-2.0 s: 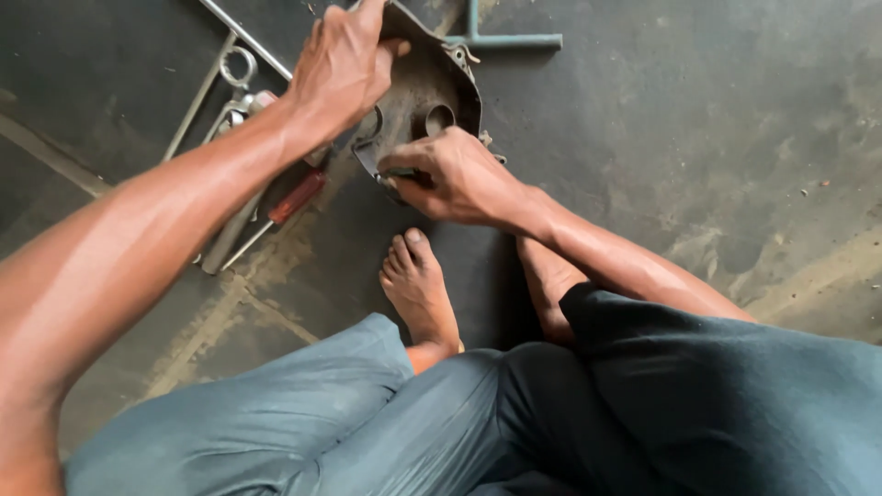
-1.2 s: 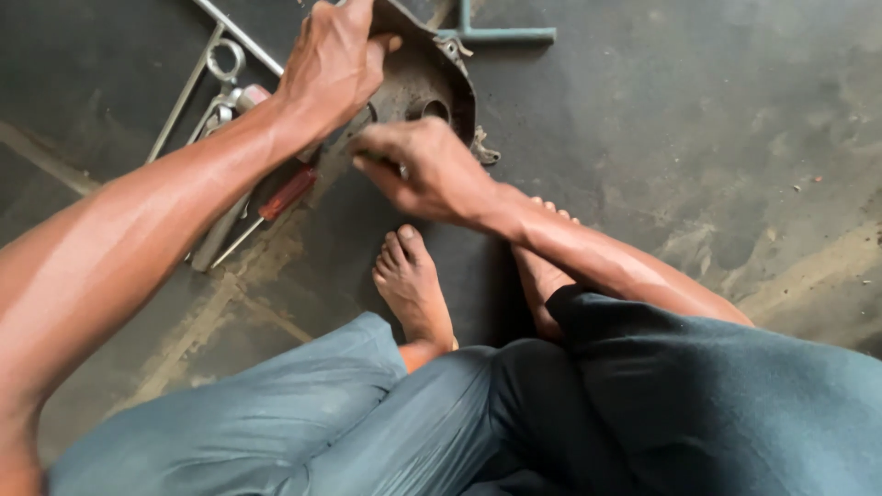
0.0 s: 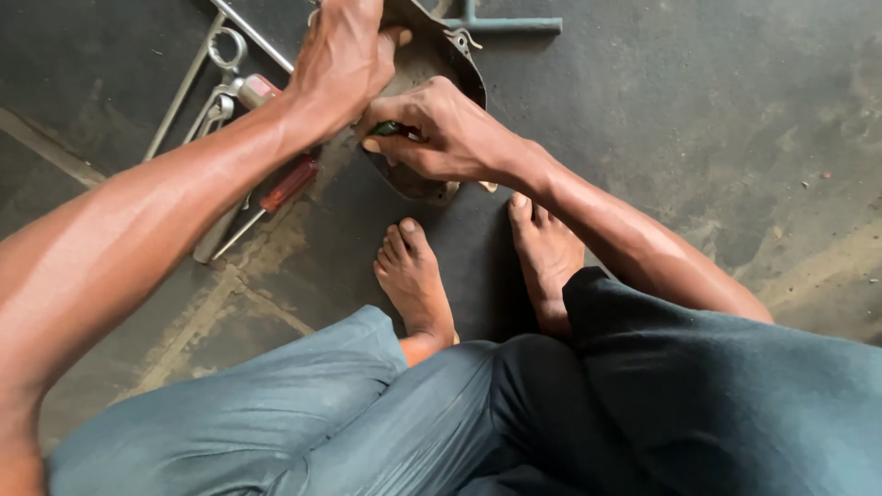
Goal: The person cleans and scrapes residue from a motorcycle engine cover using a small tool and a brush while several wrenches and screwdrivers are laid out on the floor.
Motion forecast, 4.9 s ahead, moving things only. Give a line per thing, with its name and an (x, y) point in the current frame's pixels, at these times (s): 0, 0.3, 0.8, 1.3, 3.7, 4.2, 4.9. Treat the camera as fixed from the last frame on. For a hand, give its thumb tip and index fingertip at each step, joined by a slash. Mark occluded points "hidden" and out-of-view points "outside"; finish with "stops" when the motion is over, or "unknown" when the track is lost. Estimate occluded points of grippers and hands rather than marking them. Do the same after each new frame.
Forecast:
grimy metal engine cover: (419, 74) (419, 82) (417, 88) (424, 82) hidden (422, 91) (415, 92)
small green-handled scraping tool: (389, 130) (419, 133) (420, 123) (398, 139) (407, 155) (418, 179) (417, 170)
left hand: (379, 33)/(381, 2) (380, 35)/(377, 3) (387, 40)/(382, 10) (398, 34)/(390, 24) unknown
right hand: (374, 152)/(367, 140) (398, 127)/(392, 113) (414, 132)/(405, 110) (390, 152)/(387, 133) (400, 170)/(388, 155) (412, 181)/(396, 169) (407, 170)/(397, 158)

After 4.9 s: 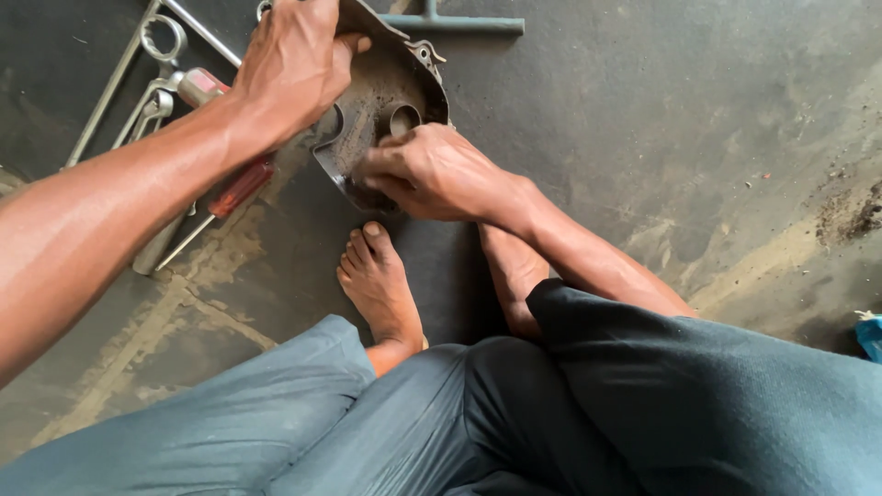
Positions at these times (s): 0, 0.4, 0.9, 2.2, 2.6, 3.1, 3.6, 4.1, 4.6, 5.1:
grimy metal engine cover: (378, 96) (374, 95) (377, 74) (382, 88) (378, 85) (376, 78) (379, 90) stops
small green-handled scraping tool: (383, 179) (373, 169) (384, 153) (407, 124) (402, 134) (408, 114) (390, 146) (372, 164) (361, 171) (367, 164)
left hand: (334, 42)/(338, 26) (342, 33)/(336, 25) (359, 29)/(345, 29) (351, 20)/outside (350, 22)/outside (360, 20)/outside (351, 22)/outside (363, 16)/outside (362, 20)/outside (354, 18)/outside
right hand: (373, 180)/(362, 167) (365, 162)/(359, 148) (377, 144)/(372, 136) (389, 123)/(381, 111) (387, 134)/(379, 116) (385, 120)/(378, 103) (373, 139)/(367, 122) (365, 142)/(354, 123) (359, 156)/(345, 137) (356, 154)/(343, 132)

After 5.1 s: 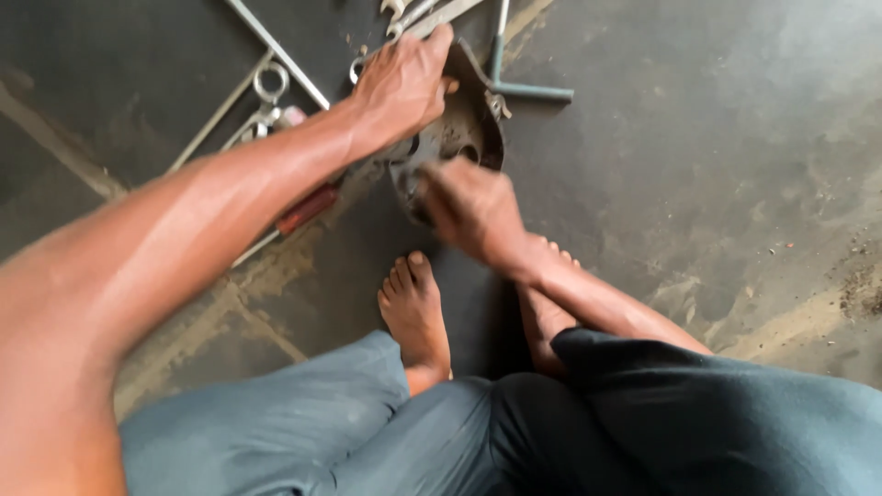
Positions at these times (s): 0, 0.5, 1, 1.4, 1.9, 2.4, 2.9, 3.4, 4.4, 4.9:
grimy metal engine cover: (444, 132) (447, 134) (442, 135) (447, 131) (440, 141) (440, 139) (438, 145) stops
small green-handled scraping tool: (440, 193) (450, 178) (459, 171) (428, 182) (435, 204) (440, 183) (447, 179) (449, 186) (429, 209) (421, 209)
left hand: (433, 78)/(429, 54) (435, 83)/(423, 61) (417, 83)/(414, 70) (419, 77)/(418, 59) (422, 87)/(424, 70) (427, 87)/(420, 72) (428, 97)/(422, 73) (430, 98)/(422, 78) (429, 94)/(426, 64) (432, 89)/(425, 68)
right hand: (430, 184)/(425, 164) (430, 179)/(430, 162) (440, 171)/(440, 152) (417, 181)/(414, 158) (426, 204)/(418, 193) (426, 187)/(425, 169) (430, 192)/(428, 176) (430, 191)/(431, 177) (422, 199)/(428, 191) (416, 198)/(420, 187)

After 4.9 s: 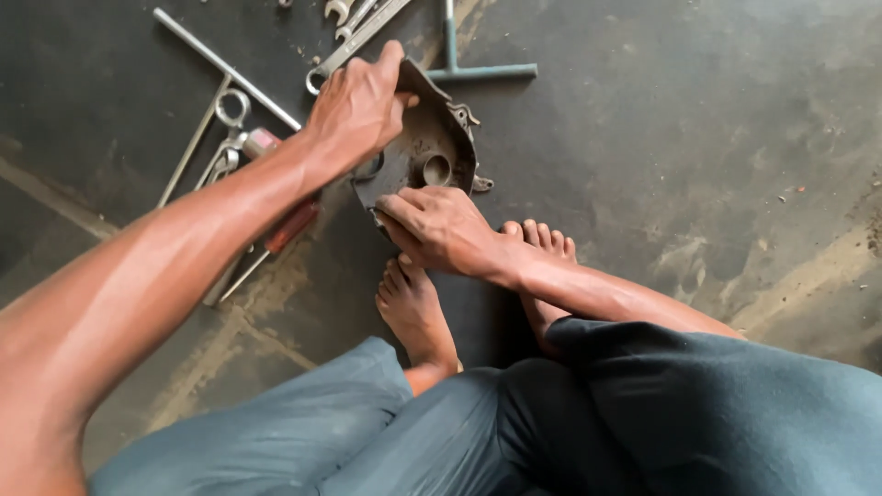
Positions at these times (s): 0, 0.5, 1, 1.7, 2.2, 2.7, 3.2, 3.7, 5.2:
grimy metal engine cover: (413, 149) (417, 143) (413, 148) (422, 153) (437, 138) (435, 136) (438, 139) (434, 141) (429, 143)
small green-handled scraping tool: (394, 222) (378, 190) (412, 232) (438, 220) (463, 168) (471, 172) (486, 160) (480, 177) (455, 219)
left hand: (396, 91)/(385, 71) (385, 94)/(379, 76) (384, 96)/(381, 75) (399, 82)/(410, 53) (440, 62)/(466, 21) (450, 60)/(474, 2) (455, 71)/(481, 5) (447, 70)/(477, 7) (436, 73)/(471, 19)
right hand: (388, 211)/(390, 200) (369, 198)/(373, 185) (406, 241)/(395, 225) (435, 220)/(416, 207) (453, 171)/(441, 150) (460, 174)/(444, 156) (473, 164)/(462, 146) (465, 179)/(454, 162) (446, 211)/(438, 193)

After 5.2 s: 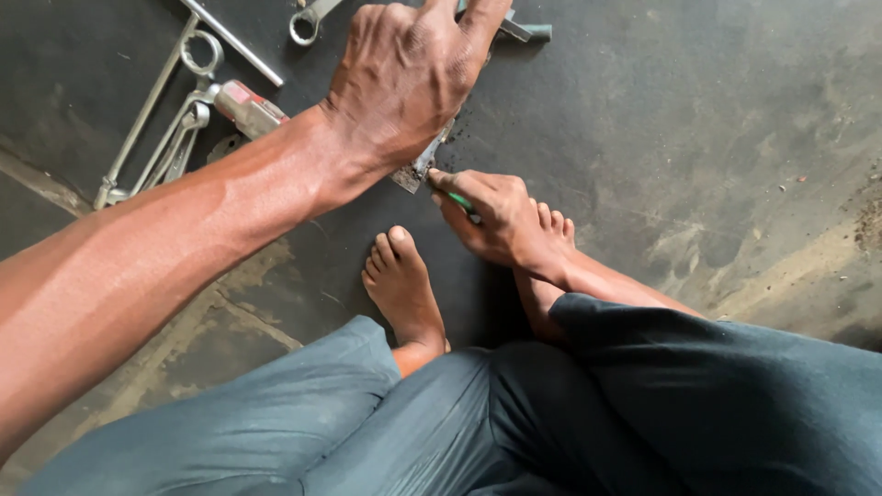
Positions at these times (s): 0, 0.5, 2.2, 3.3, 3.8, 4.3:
right hand: (446, 189)/(439, 169) (439, 197)/(434, 179) (433, 206)/(424, 183) (438, 186)/(428, 166) (444, 195)/(435, 177) (447, 205)/(435, 183)

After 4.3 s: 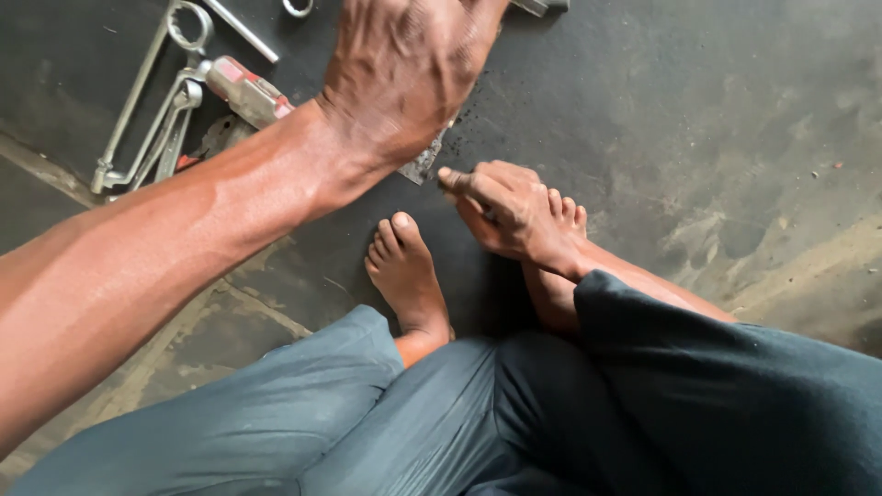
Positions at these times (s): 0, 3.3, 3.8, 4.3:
small green-handled scraping tool: (471, 201) (472, 158) (479, 147) (478, 159)
right hand: (454, 190)/(442, 168) (458, 160)/(449, 150) (453, 144)/(456, 140) (459, 153)/(465, 149)

